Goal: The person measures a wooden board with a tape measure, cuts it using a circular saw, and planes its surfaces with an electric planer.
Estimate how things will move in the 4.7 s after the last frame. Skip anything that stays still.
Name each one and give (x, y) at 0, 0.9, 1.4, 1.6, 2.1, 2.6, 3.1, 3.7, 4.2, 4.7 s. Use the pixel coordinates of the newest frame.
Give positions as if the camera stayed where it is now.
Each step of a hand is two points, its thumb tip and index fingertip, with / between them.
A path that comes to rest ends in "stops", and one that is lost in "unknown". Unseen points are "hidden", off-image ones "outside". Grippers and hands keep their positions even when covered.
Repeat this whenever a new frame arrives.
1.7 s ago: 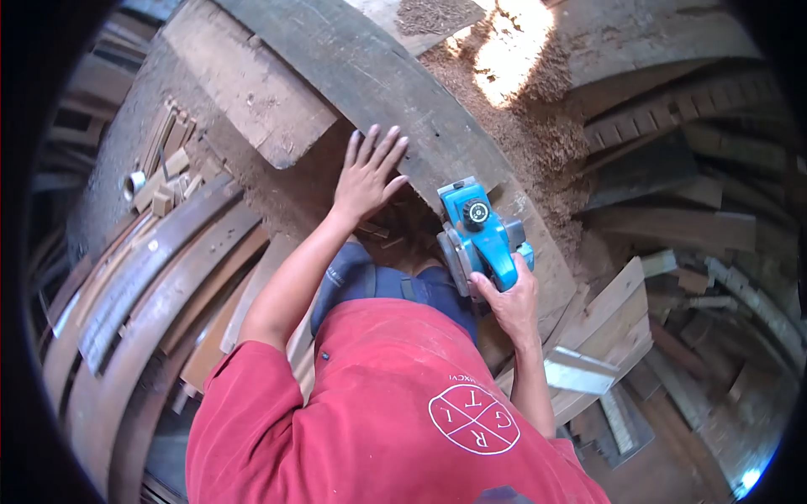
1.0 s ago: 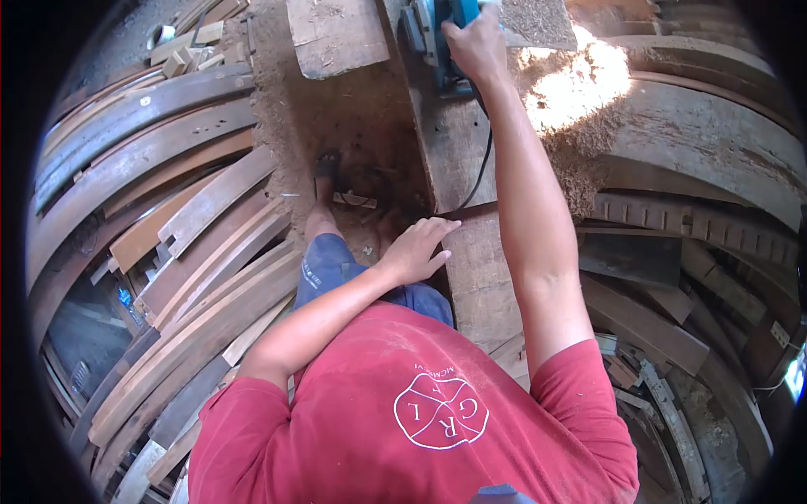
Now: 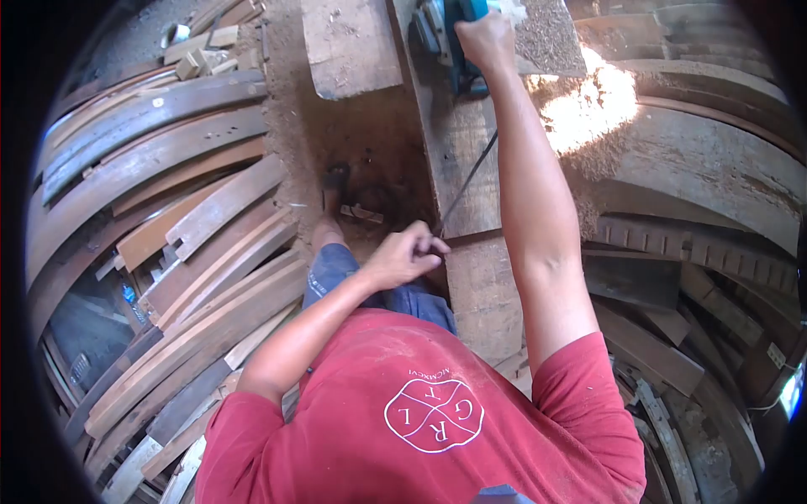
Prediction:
blue electric planer: (454, 31) (449, 86) outside outside outside outside outside outside outside (480, 241)
black power cord: (464, 189) (402, 182) (377, 46) (372, 22) outside outside outside outside (393, 96) (414, 158)
left hand: (437, 259)/(419, 249) (373, 127)/(367, 120) (324, 63)/(329, 64) (324, 38)/(330, 46) outside outside outside outside (317, 121)/(325, 132) (477, 238)/(486, 226)
right hand: (463, 24)/(477, 25) (452, 113)/(471, 85) outside outside outside stops

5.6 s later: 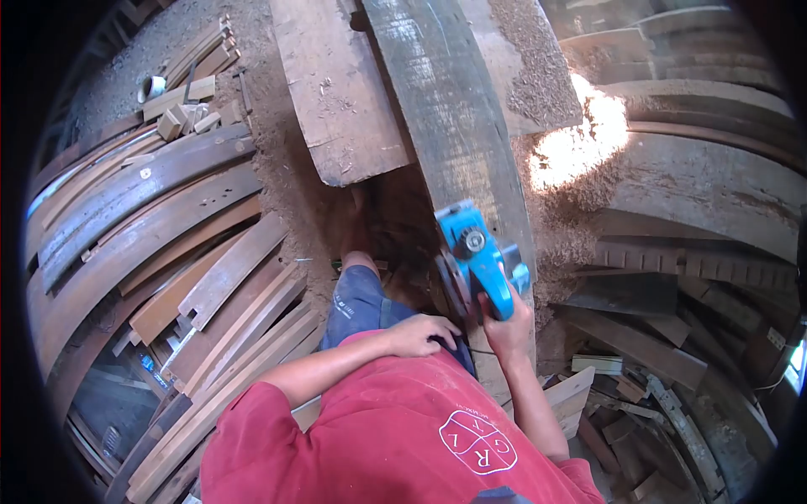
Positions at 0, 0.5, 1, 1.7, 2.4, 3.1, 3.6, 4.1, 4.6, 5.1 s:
blue electric planer: (480, 265) (415, 84) outside (426, 81) (501, 277) outside outside outside (521, 287) (507, 177)
black power cord: (477, 350) (463, 263) (398, 94) (419, 194) (444, 321) (433, 176) (367, 38) (322, 55) (440, 328) (457, 294)
left hand: (435, 345)/(451, 344) (441, 301)/(447, 288) (354, 170)/(386, 152) unknown
right hand: (482, 297)/(500, 264) (419, 100)/(433, 84) outside unknown

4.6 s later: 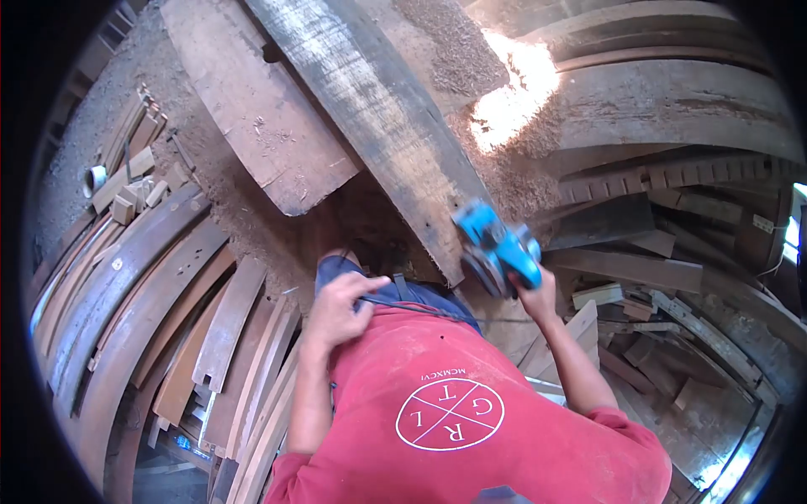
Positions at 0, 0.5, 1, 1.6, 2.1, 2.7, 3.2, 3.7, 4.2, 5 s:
blue electric planer: (497, 249) (451, 155) outside outside (467, 159) (476, 168) outside outside (361, 70) (412, 152)
black power cord: (435, 311) (440, 277) (340, 101) (270, 52) (439, 258) (456, 253) (364, 102) (274, 30) (329, 176) (415, 264)
left hand: (367, 300)/(381, 279) (351, 256)/(354, 230) (282, 156)/(303, 152) (227, 137)/(246, 127) (371, 252)/(373, 252) (383, 230)/(388, 215) (291, 143)/(310, 143) (237, 110)/(259, 102) (242, 219)/(238, 220) (323, 282)/(330, 271)
right hand: (507, 272)/(515, 254) (464, 176)/(473, 153) outside outside (481, 181)/(489, 161) (490, 194)/(498, 170) outside outside (371, 74)/(382, 59) (428, 168)/(434, 143)

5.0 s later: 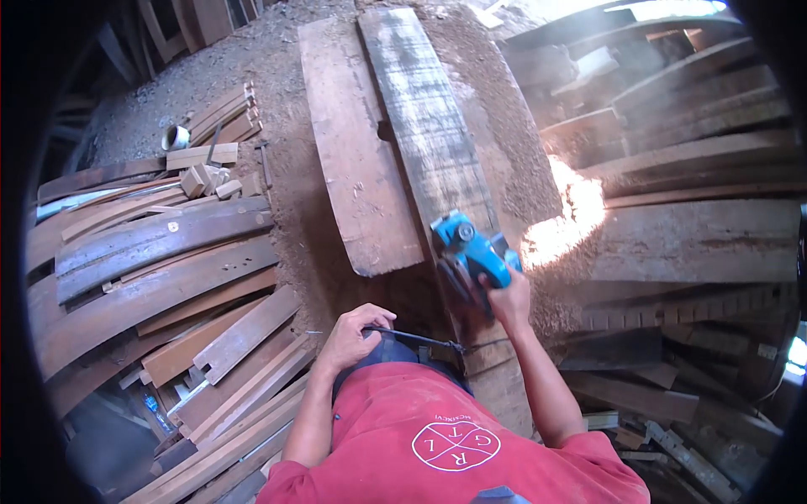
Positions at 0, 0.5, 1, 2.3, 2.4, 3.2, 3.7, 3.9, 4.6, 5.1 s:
blue electric planer: (473, 260) (394, 54) (373, 6) (478, 362) (468, 326) (377, 52) (363, 15) (386, 25) (512, 319) (526, 423)
black power cord: (451, 345) (430, 204) (379, 115) (452, 406) (447, 390) (410, 211) (371, 119) (363, 132) (449, 390) (504, 458)
left hand: (377, 335)/(385, 329) (353, 244)/(358, 237) (348, 180)/(359, 171) (387, 378)/(402, 378) (378, 364)/(393, 364) (339, 237)/(346, 228) (337, 188)/(342, 173) (330, 205)/(337, 191) (407, 378)/(406, 376) (434, 402)/(427, 396)
right hand: (481, 276)/(491, 257) (416, 80)/(427, 76) (384, 2)/(404, 3) (473, 383)/(488, 358) (465, 345)/(478, 319) (396, 84)/(404, 75) (378, 3)/(385, 5) (396, 8)/(402, 10) (512, 319)/(522, 305) (523, 412)/(528, 406)

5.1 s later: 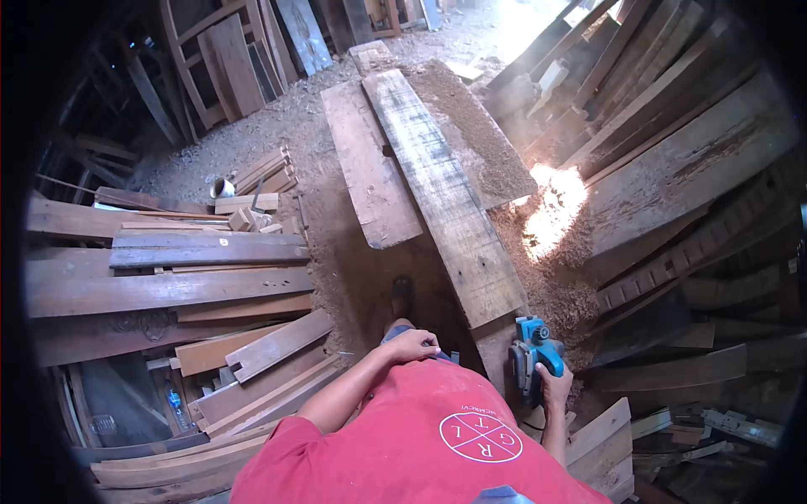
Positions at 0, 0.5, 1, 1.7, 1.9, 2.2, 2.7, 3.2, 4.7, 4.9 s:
long gray weathered board: (435, 176) (435, 176) (435, 176) (431, 174) (421, 179) (413, 182) (404, 142) (392, 146) (443, 199) (440, 189)
left hand: (440, 352)/(435, 351) (438, 364)/(434, 359) (432, 350)/(431, 344) (440, 316)/(437, 308) (443, 304)/(432, 298) (419, 298)/(422, 294) (330, 228)/(367, 207) (326, 234)/(350, 214) (442, 269)/(452, 269) (442, 253)/(452, 253)
right hand: (536, 364)/(543, 361) (534, 367)/(543, 365) (467, 320)/(501, 284) (488, 288)/(511, 277) (482, 289)/(497, 293) (471, 287)/(478, 295) (546, 253)/(494, 224) (515, 222)/(473, 214) (514, 326)/(515, 307) (513, 302)/(516, 286)

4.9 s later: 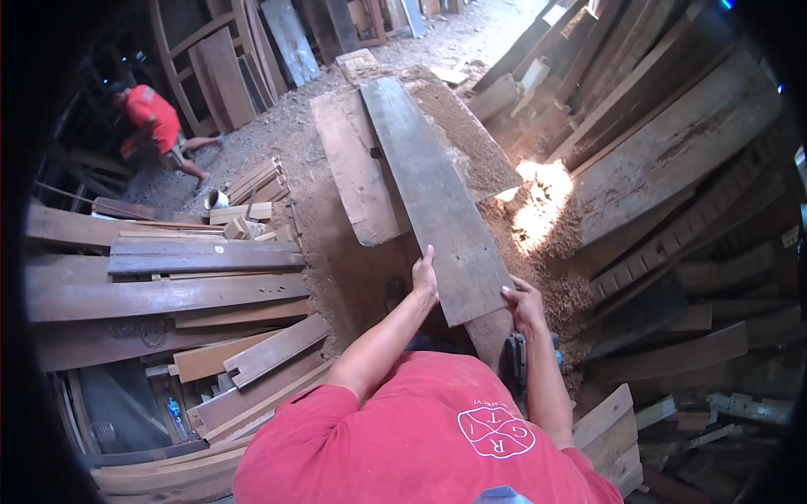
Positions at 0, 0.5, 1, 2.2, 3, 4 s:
blue electric planer: (521, 362) (521, 362) (530, 345) (420, 207) (372, 115) (379, 115)
black power cord: hidden (522, 413) (526, 413) (449, 289) (413, 200) (334, 200)
left hand: (430, 245)/(440, 247) (439, 267)/(419, 252) (440, 295)/(422, 275) (471, 320)/(478, 303) (392, 231)/(403, 238) (306, 224)/(305, 219)
right hand: (502, 290)/(505, 275) (531, 305)/(543, 293) (532, 357)/(538, 359) (428, 207)/(434, 196) (382, 113)/(388, 108) (370, 96)/(377, 95)

